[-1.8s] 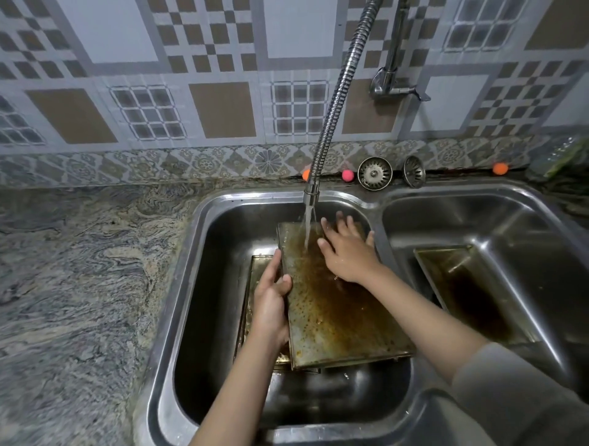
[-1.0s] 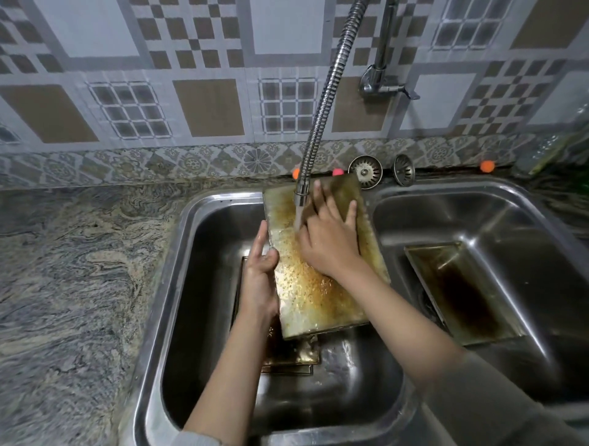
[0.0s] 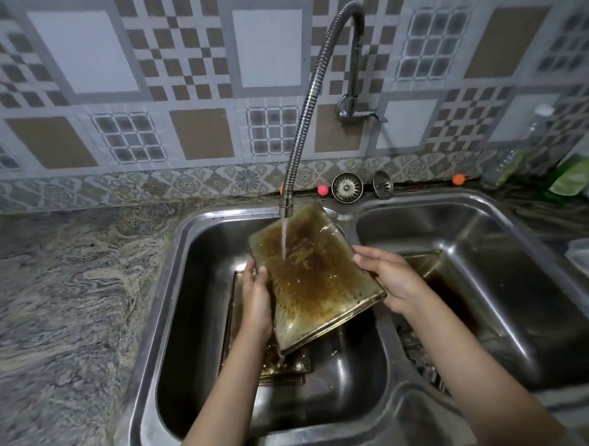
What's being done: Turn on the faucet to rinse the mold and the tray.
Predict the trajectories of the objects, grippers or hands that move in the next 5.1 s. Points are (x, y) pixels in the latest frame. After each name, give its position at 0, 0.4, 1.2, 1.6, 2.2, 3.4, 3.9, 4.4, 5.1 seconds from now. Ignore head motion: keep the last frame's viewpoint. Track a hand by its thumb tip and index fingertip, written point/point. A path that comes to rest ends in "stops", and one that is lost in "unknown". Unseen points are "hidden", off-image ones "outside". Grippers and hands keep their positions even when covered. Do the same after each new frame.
stained rectangular metal tray: (313, 274) (317, 260) (414, 263) (439, 283) stops
stained rectangular metal tray: (274, 354) (274, 354) (274, 354) (274, 354) (266, 309) (291, 292) (274, 271) (275, 273) (278, 259)
left hand: (263, 267)/(254, 254) (273, 254)/(262, 247) (279, 272)/(280, 271) (270, 285)/(267, 286) (253, 321)/(245, 322) (256, 290)/(256, 266) (236, 278)/(233, 259) (241, 280)/(238, 261) (244, 272)/(239, 253)
right hand: (351, 260)/(348, 248) (357, 250)/(350, 227) (424, 292)/(417, 271) (409, 278)/(407, 263) (291, 321)/(291, 303) (285, 279)/(290, 249) (269, 294)/(266, 263) (274, 285)/(263, 262) (271, 298)/(253, 277)

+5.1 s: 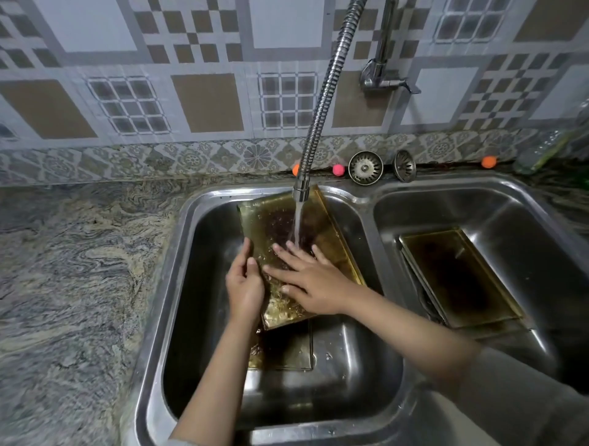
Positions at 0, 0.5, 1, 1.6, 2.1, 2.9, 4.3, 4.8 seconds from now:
stained rectangular metal tray: (296, 256) (287, 238) (280, 237) (299, 266) (310, 261) (318, 294) (316, 274) (313, 276)
left hand: (253, 257)/(248, 236) (246, 245)/(240, 224) (240, 244)/(233, 224) (249, 271)/(249, 251) (297, 240)/(287, 220) (278, 271)/(277, 247) (273, 259)/(271, 234) (267, 261)/(265, 236)
right hand: (281, 285)/(263, 262) (294, 269)/(277, 241) (280, 296)/(263, 282) (330, 242)/(333, 211) (313, 263)/(316, 221) (280, 231)/(284, 208) (322, 232)/(334, 213) (303, 228)/(303, 206)

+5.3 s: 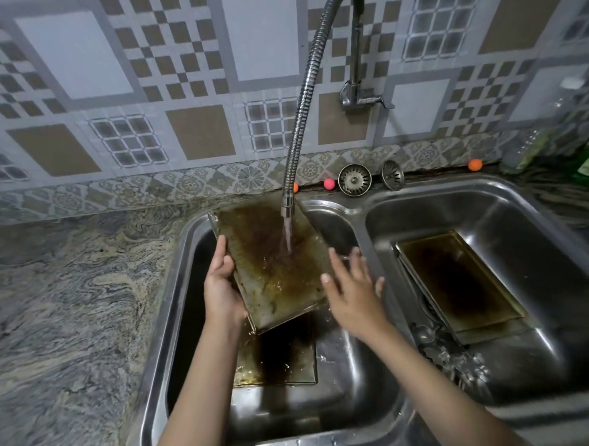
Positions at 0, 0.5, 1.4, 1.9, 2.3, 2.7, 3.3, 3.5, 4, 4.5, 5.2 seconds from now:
stained rectangular metal tray: (273, 259) (321, 282) (368, 262) (440, 252) (448, 277) stops
stained rectangular metal tray: (276, 354) (276, 354) (276, 354) (276, 354) (287, 324) (285, 322) (276, 321) (275, 327) (294, 325) (296, 299) (282, 339)
left hand: (233, 261)/(226, 238) (275, 276)/(298, 281) (318, 250)/(324, 234) (288, 296)/(285, 298) (288, 336)/(267, 334) (290, 340)/(267, 329) (273, 325)/(250, 320) (258, 327)/(240, 321) (275, 336)/(265, 321) (278, 300)/(271, 281) (266, 302)/(263, 274)
right hand: (323, 275)/(329, 247) (371, 262)/(368, 246) (420, 258)/(421, 239) (481, 263)/(487, 249) (470, 289)/(486, 281) (384, 252)/(386, 243) (289, 329)/(295, 313) (301, 323)/(300, 309) (321, 297)/(320, 286) (327, 248)/(324, 235) (277, 265)/(286, 239)

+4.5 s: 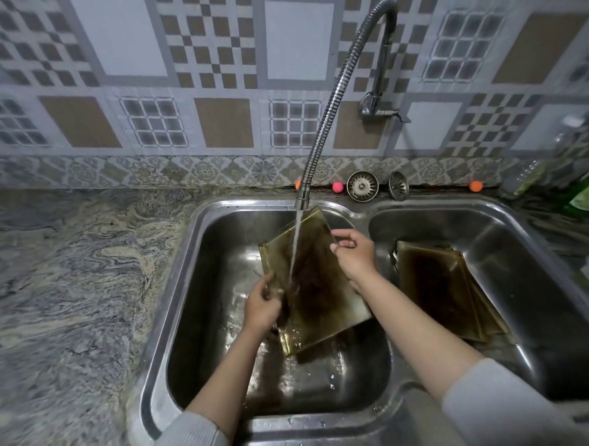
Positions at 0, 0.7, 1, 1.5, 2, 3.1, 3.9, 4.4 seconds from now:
stained rectangular metal tray: (311, 280) (312, 301) (297, 282) (307, 268) (310, 273) (310, 272) (311, 282) (296, 278)
left hand: (279, 290)/(274, 272) (271, 289)/(271, 263) (259, 279)/(256, 253) (265, 269)/(265, 246) (268, 270)/(272, 247) (270, 271)/(271, 250) (268, 277)/(270, 256) (253, 280)/(251, 261)
right hand: (332, 245)/(331, 232) (283, 256)/(293, 233) (295, 250)/(300, 223) (287, 288)/(269, 267) (283, 276)/(272, 260) (278, 315)/(288, 242) (282, 288)/(282, 257) (325, 273)/(319, 254)

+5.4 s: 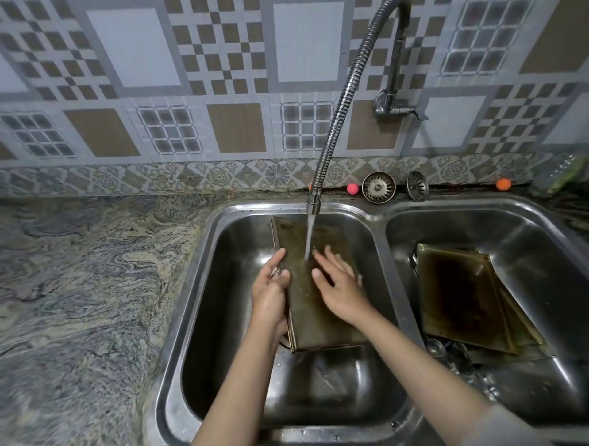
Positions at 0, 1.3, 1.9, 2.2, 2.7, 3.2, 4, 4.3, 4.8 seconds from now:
stained rectangular metal tray: (320, 283) (322, 298) (322, 258) (321, 270) (335, 282) (316, 282) (502, 220) (458, 263) (426, 277)
left hand: (290, 275)/(287, 252) (280, 287)/(279, 268) (285, 259)/(281, 243) (287, 272)/(283, 254) (290, 275)/(288, 256) (275, 281)/(272, 262) (316, 257)/(316, 245) (311, 257)/(319, 257) (303, 263)/(314, 263)
right hand: (313, 268)/(313, 249) (318, 264)/(319, 239) (319, 258)/(343, 232) (333, 263)/(346, 236) (336, 248)/(348, 224) (350, 287)/(358, 256) (491, 262)/(499, 233) (461, 298)/(456, 278) (423, 296)/(423, 282)

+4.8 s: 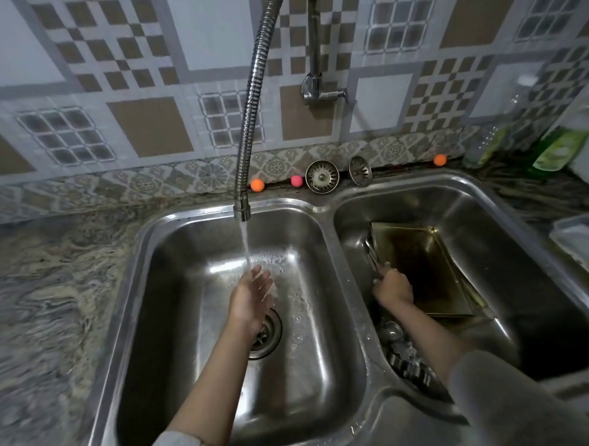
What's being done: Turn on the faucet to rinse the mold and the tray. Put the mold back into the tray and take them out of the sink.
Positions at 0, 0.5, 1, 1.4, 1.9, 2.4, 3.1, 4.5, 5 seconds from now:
stained rectangular metal tray: (377, 262) (442, 264) stops
bunch of small metal molds: (405, 354) (405, 354) (405, 354) (405, 354) (405, 354) (405, 354) (405, 354) (430, 355) (426, 361)
chrome faucet handle: (346, 96) (346, 96) (353, 94) (347, 95) (344, 73) (342, 81) (342, 81) (342, 81) hidden
flexible metal faucet spout: (253, 97) (253, 97) (259, 65) (249, 62) (243, 75) (245, 76) (211, 204) stops
left hand: (250, 269)/(264, 266) (228, 230)/(234, 229) (267, 91)/(240, 52) (258, 98)/(251, 58) (257, 94)/(250, 60) (299, 102)/(282, 75) (416, 273)/(393, 261) (411, 336)/(402, 314) (403, 351)/(407, 337)
right hand: (376, 281)/(376, 267) (359, 236)/(360, 215) (359, 102)/(359, 80) (359, 102)/(344, 101) (344, 71)/(345, 82) (387, 114)/(384, 103) (460, 282)/(461, 266) (459, 361)/(431, 341) (451, 367)/(426, 348)

